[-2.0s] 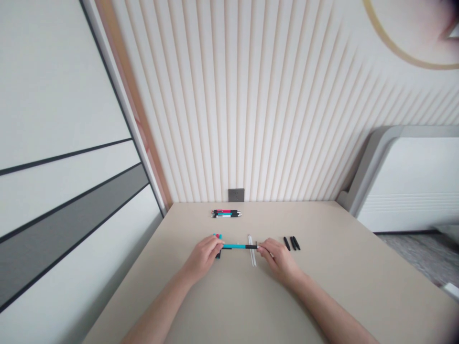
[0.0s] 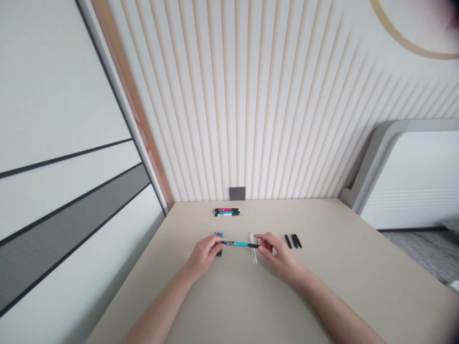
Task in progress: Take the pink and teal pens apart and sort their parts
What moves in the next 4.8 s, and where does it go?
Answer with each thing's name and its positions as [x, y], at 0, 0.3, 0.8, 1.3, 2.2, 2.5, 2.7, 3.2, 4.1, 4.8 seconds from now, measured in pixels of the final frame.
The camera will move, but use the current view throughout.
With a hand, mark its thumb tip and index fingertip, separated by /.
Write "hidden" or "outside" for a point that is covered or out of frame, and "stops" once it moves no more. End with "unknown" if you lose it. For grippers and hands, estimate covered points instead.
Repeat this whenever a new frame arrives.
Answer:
teal pen barrel: [235, 244] [230, 239] [221, 232] [227, 239] [235, 258] [221, 238] [200, 226] [204, 233] [205, 237] [206, 238]
black pen grip section: [253, 246] [260, 237] [263, 239] [251, 269] stops
white ink refill: hidden [249, 238] [249, 238] [238, 270] [238, 266] stops
left hand: [222, 244]/[225, 244] [219, 242]/[222, 240] [211, 235]/[214, 233] [217, 242]/[220, 240] [229, 258]/[229, 258] [212, 240]/[215, 238] [196, 229]/[197, 227] [197, 240]/[200, 240] [203, 242]/[204, 243] [202, 245]/[205, 240]
right hand: [260, 247]/[254, 243] [264, 241]/[259, 240] [268, 243]/[263, 243] [259, 272]/[253, 271] [247, 268]/[246, 269] [250, 261]/[248, 264] [252, 258]/[249, 260] [247, 255]/[244, 253] [242, 253]/[242, 257] [244, 245]/[243, 246]

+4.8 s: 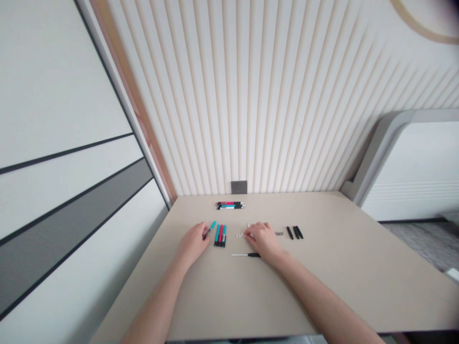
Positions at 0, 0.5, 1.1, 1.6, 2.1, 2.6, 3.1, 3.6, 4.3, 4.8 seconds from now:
teal pen barrel: [209, 230] [213, 231] [213, 233] [213, 235] stops
left hand: [206, 237]/[208, 232] [209, 239]/[213, 232] [211, 240]/[216, 232] [214, 242]/[216, 240] [212, 245]/[217, 242] [211, 246]/[215, 239] [212, 245]/[217, 237] [215, 243]/[219, 236] [217, 247]/[219, 236] [218, 246]/[219, 236]
right hand: [247, 236]/[246, 238] [247, 235]/[243, 235] [246, 233]/[240, 229] [245, 233]/[243, 237] [245, 235]/[243, 236] [245, 235]/[241, 236] [246, 237]/[241, 234] [247, 239]/[242, 230] [245, 236]/[243, 236] [247, 235]/[244, 232]

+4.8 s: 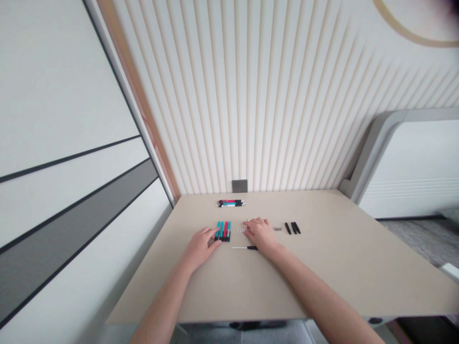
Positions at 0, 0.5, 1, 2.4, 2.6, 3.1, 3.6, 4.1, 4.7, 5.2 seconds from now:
black pen grip section: [252, 247] [253, 249] [258, 233] [262, 230] [267, 228] [271, 226] [274, 225] [274, 223] [269, 227] [258, 229]
white ink refill: [242, 247] [242, 249] [250, 237] [250, 234] [250, 232] [253, 229] [254, 227] [256, 228] [259, 232] [259, 232]
left hand: [219, 240]/[221, 231] [234, 247]/[237, 243] [246, 239]/[247, 241] [244, 240]/[250, 239] [243, 242]/[251, 239] [252, 236]/[252, 240] [256, 246]/[258, 238] [257, 245]/[261, 242] [259, 244]/[263, 239] [256, 237]/[257, 240]
right hand: [246, 230]/[244, 227] [252, 249]/[252, 250] [260, 234]/[254, 234] [261, 230]/[257, 232] [265, 227]/[261, 229] [268, 223]/[265, 226] [271, 222]/[267, 223] [271, 221]/[269, 222] [269, 216]/[269, 218] [262, 219]/[261, 222]

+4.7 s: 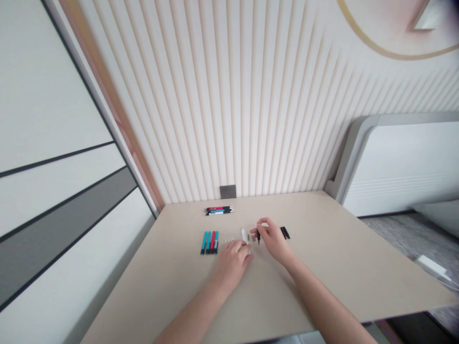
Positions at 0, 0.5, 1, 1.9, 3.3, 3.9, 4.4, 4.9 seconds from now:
black pen grip section: [258, 235] [247, 239] [240, 235] [240, 235] [243, 239] stops
silver pen tip: [259, 243] hidden hidden hidden hidden hidden hidden [234, 242]
left hand: [249, 256]/[253, 249] [245, 248]/[246, 252] [240, 242]/[240, 246] [239, 242]/[239, 246] [237, 243]/[236, 244] [236, 245]/[236, 247] [234, 241]/[233, 248] [234, 240]/[234, 250]
right hand: [258, 224]/[258, 226] [250, 229]/[249, 232] [253, 234]/[250, 237] [254, 234]/[251, 235] [249, 235]/[250, 246] [247, 240]/[244, 246] [245, 239]/[246, 255] [245, 242]/[241, 243]

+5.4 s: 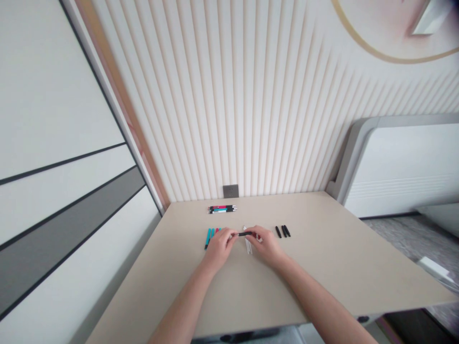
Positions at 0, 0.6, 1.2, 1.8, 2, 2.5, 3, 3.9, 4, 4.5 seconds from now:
black pen grip section: [245, 233] [244, 237] [291, 222] [293, 227] [290, 229] stops
silver pen tip: [237, 235] [236, 238] [239, 235] [242, 240] [247, 245] [244, 243] [247, 247] [273, 230] stops
left hand: [237, 237]/[238, 238] [236, 235]/[234, 248] [237, 238]/[240, 237] [240, 243]/[244, 244] [245, 248]/[249, 249] [249, 249]/[246, 251] [253, 251]/[249, 255] [225, 229]/[225, 237] [218, 225]/[219, 232] [210, 212]/[215, 211]
right hand: [248, 236]/[244, 234] [247, 240]/[243, 237] [290, 223]/[288, 225] [288, 224]/[285, 225] [264, 241]/[258, 236] [253, 251]/[244, 245] [254, 252]/[247, 249] [277, 230]/[275, 231] stops

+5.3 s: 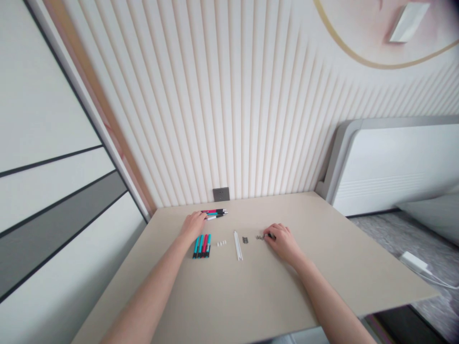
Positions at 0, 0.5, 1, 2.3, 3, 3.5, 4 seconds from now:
white pen with black grip: [213, 217] [214, 228] [217, 246] [220, 246] [223, 246] [221, 243] [222, 243]
left hand: [204, 220]/[208, 220] [204, 228]/[209, 228] [206, 248]/[211, 244] [209, 251]/[211, 250] [210, 252]/[214, 249] [208, 247]/[212, 245] [208, 247]/[211, 245]
right hand: [268, 236]/[265, 236] [262, 235]/[257, 233] [233, 240]/[237, 252] [240, 242]/[240, 253] [241, 241]/[241, 251] [242, 239]/[238, 242] [241, 241]/[239, 241]

